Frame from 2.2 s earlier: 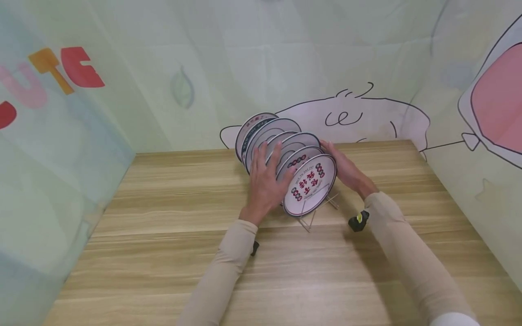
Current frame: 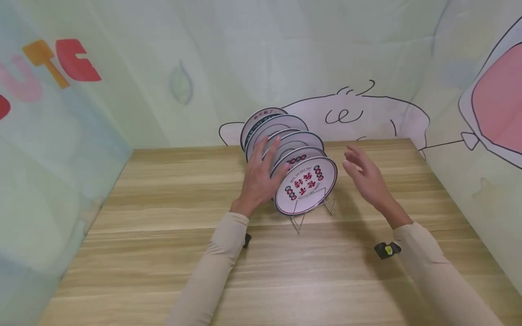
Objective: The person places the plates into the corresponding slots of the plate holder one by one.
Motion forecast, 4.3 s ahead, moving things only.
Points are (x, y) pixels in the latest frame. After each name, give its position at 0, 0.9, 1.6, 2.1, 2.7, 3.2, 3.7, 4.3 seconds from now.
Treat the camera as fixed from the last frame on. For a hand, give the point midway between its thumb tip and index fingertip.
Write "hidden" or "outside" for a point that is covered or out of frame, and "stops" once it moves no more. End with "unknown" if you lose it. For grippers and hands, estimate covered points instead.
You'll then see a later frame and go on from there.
right hand: (334, 153) (301, 202) (297, 208) (293, 212) (291, 215) (293, 215) (291, 213) (293, 208)

